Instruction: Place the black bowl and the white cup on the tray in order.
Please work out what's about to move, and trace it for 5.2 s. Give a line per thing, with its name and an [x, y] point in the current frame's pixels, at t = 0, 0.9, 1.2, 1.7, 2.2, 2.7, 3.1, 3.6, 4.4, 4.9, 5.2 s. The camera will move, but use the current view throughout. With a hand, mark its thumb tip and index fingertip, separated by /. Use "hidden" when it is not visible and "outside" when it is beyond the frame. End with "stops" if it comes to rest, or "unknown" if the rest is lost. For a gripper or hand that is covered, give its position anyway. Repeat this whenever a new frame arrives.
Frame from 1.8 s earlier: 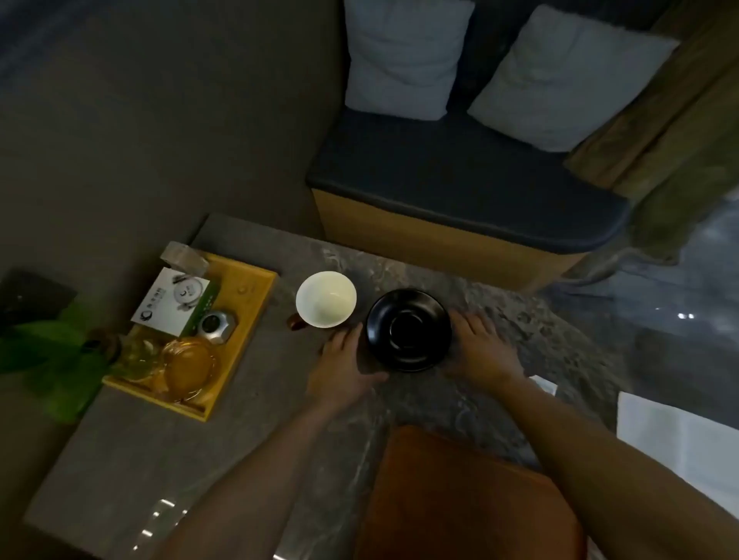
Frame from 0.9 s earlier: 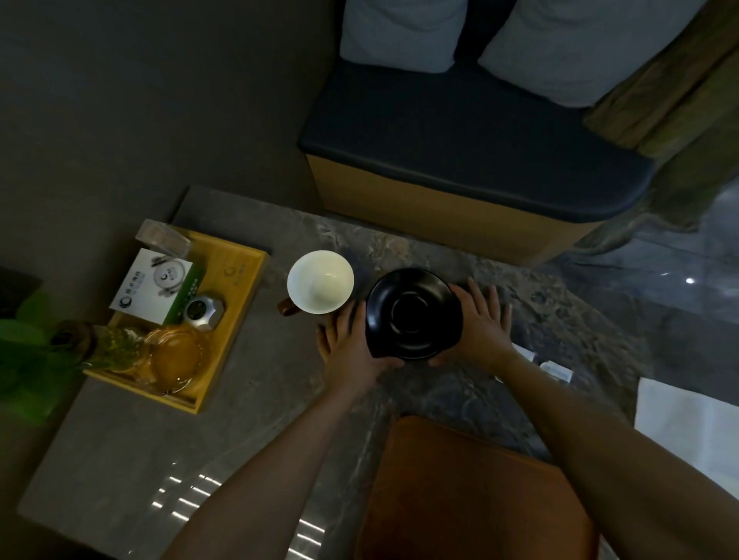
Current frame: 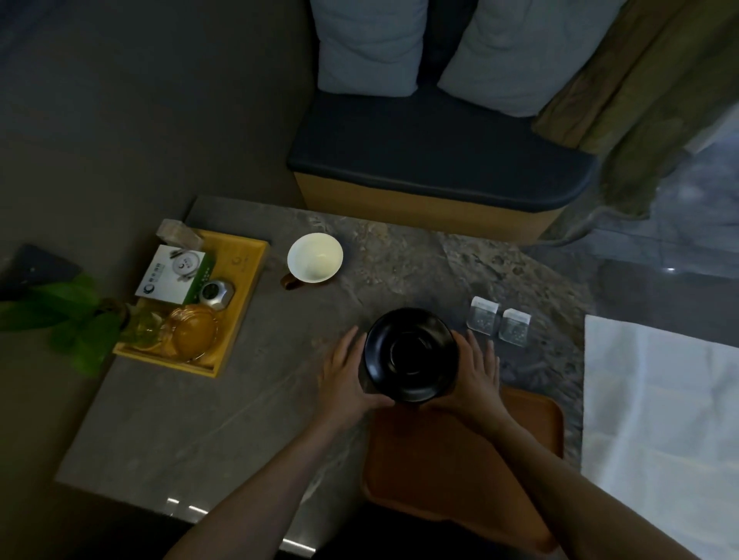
black shallow bowl: [410, 354] [424, 443] [421, 438] stops
white cup with dark handle: [314, 259] [314, 259] [314, 259] [314, 259] [314, 259] [314, 259] [314, 259] [314, 259] [316, 259] [325, 273] [349, 296]
left hand: [400, 399]/[365, 332] [403, 492]/[377, 410] [398, 486]/[376, 405] [394, 479]/[374, 401] [378, 459]/[359, 424] [316, 419]/[310, 415] [285, 367]/[279, 366] [273, 300]/[269, 288] [288, 283]/[286, 274] [295, 289]/[295, 279] [313, 307]/[315, 296]
right hand: [414, 404]/[456, 331] [421, 494]/[470, 426] [420, 488]/[467, 422] [416, 485]/[468, 420] [464, 475]/[479, 439] [459, 429]/[461, 417] [401, 373]/[414, 359] [359, 304]/[364, 264] [322, 289]/[331, 238] [322, 307]/[348, 256] [338, 329]/[369, 278]

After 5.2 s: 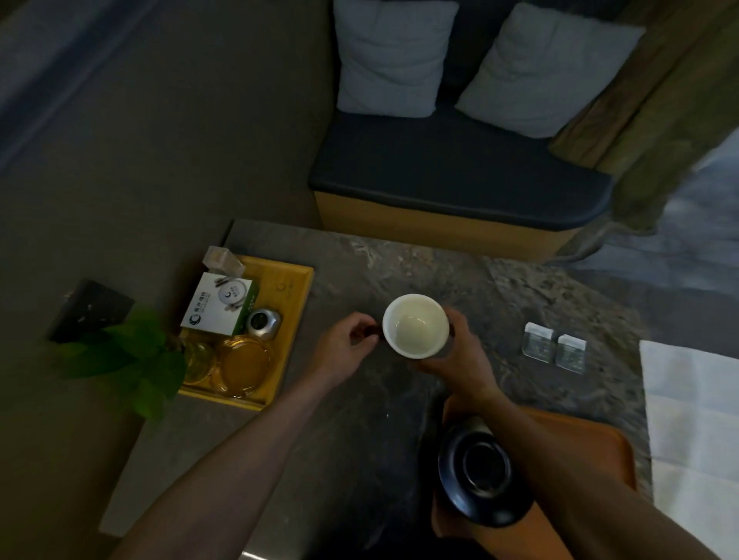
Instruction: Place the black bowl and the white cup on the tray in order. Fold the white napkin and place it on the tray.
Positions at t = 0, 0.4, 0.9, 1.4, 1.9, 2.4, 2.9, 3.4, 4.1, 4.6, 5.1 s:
white cup with dark handle: [416, 327] [474, 384] [513, 455] [508, 479] [501, 475] stops
white napkin: [696, 433] [696, 433] [696, 433] [696, 433] [696, 433] [696, 433] [696, 433] [696, 433] [696, 433] outside outside
left hand: [376, 338]/[377, 327] [424, 388]/[425, 374] [457, 447]/[459, 431] [454, 468]/[457, 451] [448, 467]/[452, 450] [446, 468]/[449, 451] [452, 499]/[441, 496] outside outside outside outside
right hand: [408, 362]/[436, 308] [463, 427]/[500, 368] [504, 506]/[546, 442] [498, 532]/[541, 466] [494, 526]/[535, 461] [501, 527]/[532, 459] [563, 535]/[564, 508] outside outside outside outside

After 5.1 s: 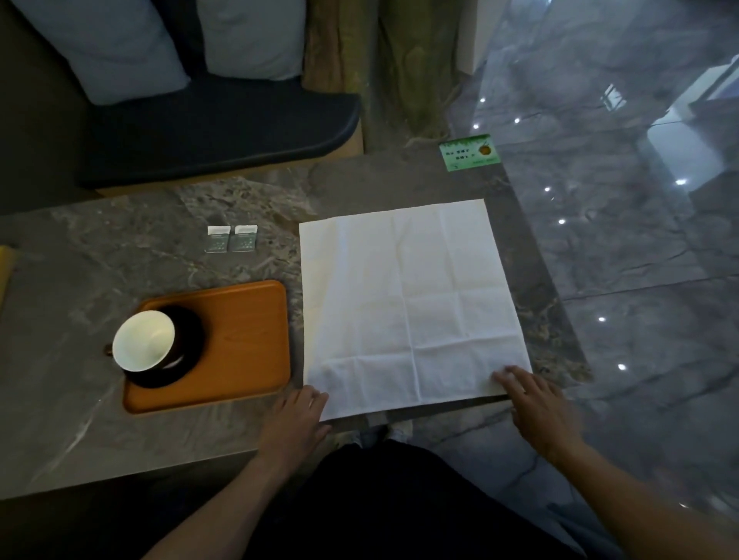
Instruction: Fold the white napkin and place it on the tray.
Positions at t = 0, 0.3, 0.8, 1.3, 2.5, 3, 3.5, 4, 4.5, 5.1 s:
white napkin: [406, 300] [406, 318] [404, 306] [402, 292] [399, 278] stops
left hand: [326, 438]/[324, 404] [314, 461]/[320, 442] [304, 391]/[308, 392] [292, 304]/[300, 307] [298, 232]/[297, 235] [300, 233]/[297, 235] [301, 234]/[297, 237] [300, 239]/[293, 236] [399, 288]/[396, 268] [348, 292]/[338, 268]
right hand: [518, 412]/[500, 375] [529, 429]/[510, 404] [521, 365]/[515, 360] [510, 281]/[505, 285] [475, 217]/[475, 215] [476, 216]/[475, 217] [476, 212]/[479, 215] [479, 216]/[488, 210] [402, 295]/[405, 263] [466, 284]/[477, 257]

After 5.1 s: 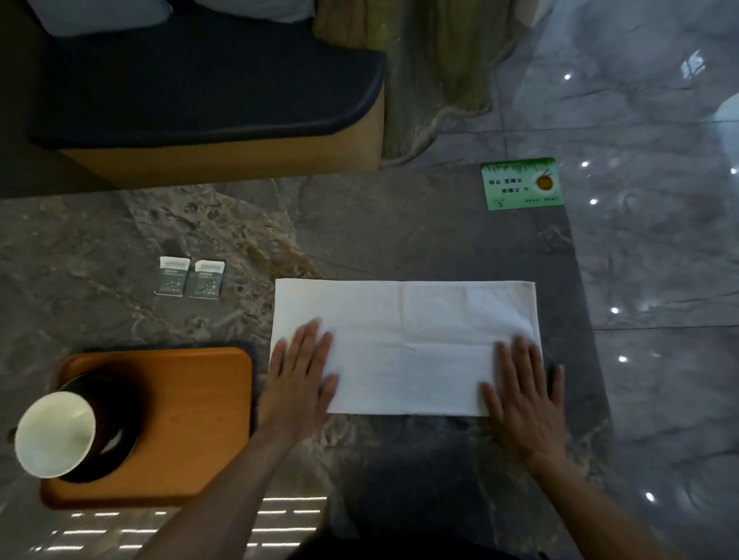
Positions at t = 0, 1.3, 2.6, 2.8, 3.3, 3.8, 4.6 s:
white napkin: [404, 345] [399, 353] [442, 350] [443, 350] [449, 350] [441, 347] [441, 351]
left hand: [333, 371]/[324, 332] [309, 322]/[308, 316] [508, 347]/[495, 340] [514, 344]/[500, 339] [456, 361]/[458, 355] [430, 365]/[423, 327] [402, 325]/[400, 297]
right hand: [489, 385]/[510, 345] [483, 389]/[518, 344] [522, 408]/[544, 367] [521, 408]/[541, 367] [515, 394]/[524, 356] [438, 374]/[450, 329] [462, 333]/[468, 296]

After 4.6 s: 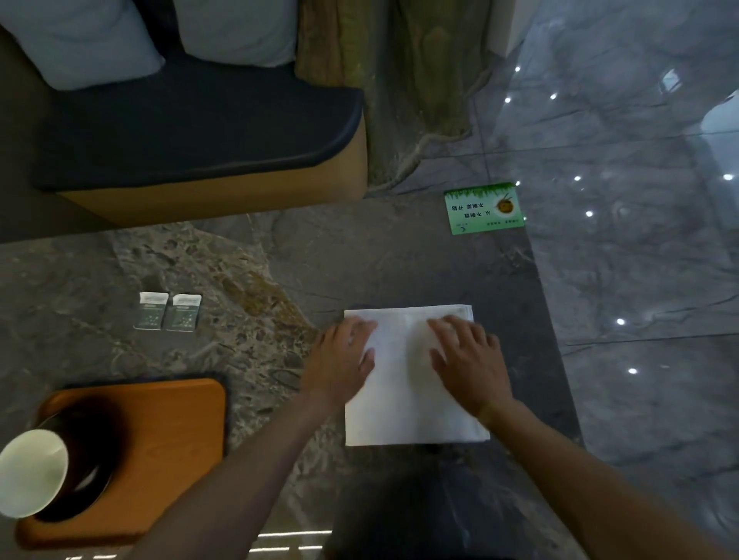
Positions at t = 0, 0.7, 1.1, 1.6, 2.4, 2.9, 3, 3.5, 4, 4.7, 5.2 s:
white napkin: [410, 374] [413, 377] [416, 385] [417, 406] [413, 403] [414, 401] [414, 401] [415, 401] [406, 402] [412, 410] [417, 419]
left hand: [371, 350]/[369, 322] [355, 316]/[355, 313] [354, 345]/[354, 336] [349, 426]/[350, 415] [355, 444]/[349, 435] [408, 401]/[404, 368] [407, 403]/[403, 366] [400, 405]/[389, 362] [378, 401]/[361, 354] [356, 404]/[341, 390] [383, 408]/[370, 385]
right hand: [430, 355]/[434, 318] [451, 317]/[445, 305] [471, 335]/[461, 328] [479, 431]/[472, 414] [468, 457]/[465, 429] [419, 409]/[422, 363] [418, 406]/[422, 362] [423, 406]/[437, 358] [440, 410]/[458, 356] [475, 437]/[491, 392] [447, 452]/[466, 403]

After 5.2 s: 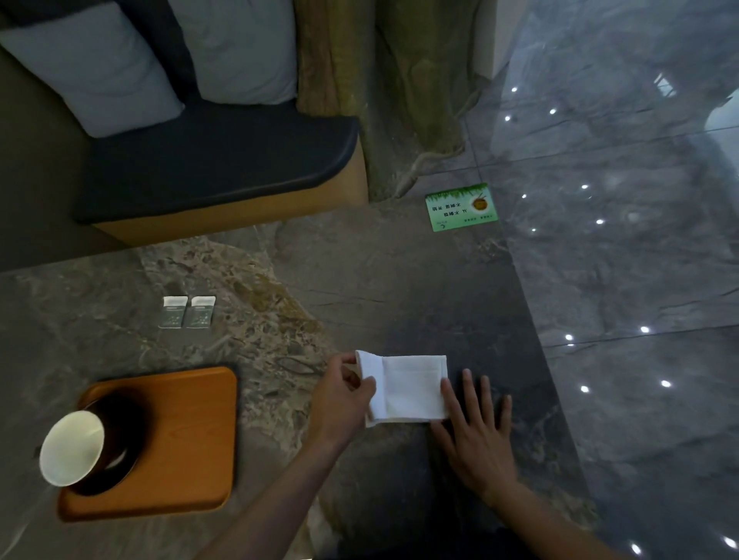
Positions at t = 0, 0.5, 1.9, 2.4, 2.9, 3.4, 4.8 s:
white napkin: [403, 388] [415, 383] [413, 387] [406, 382] [419, 399] [411, 391] [215, 467]
left hand: [372, 379]/[360, 359] [443, 378]/[432, 356] [408, 402]/[399, 364] [411, 397]/[387, 351] [408, 405]/[392, 399] [383, 356]/[385, 353] [149, 438]/[189, 439]
right hand: [434, 421]/[450, 378] [447, 438]/[456, 393] [417, 399]/[427, 358] [415, 396]/[422, 350] [415, 394]/[419, 360] [419, 364]/[413, 356] [252, 413]/[249, 437]

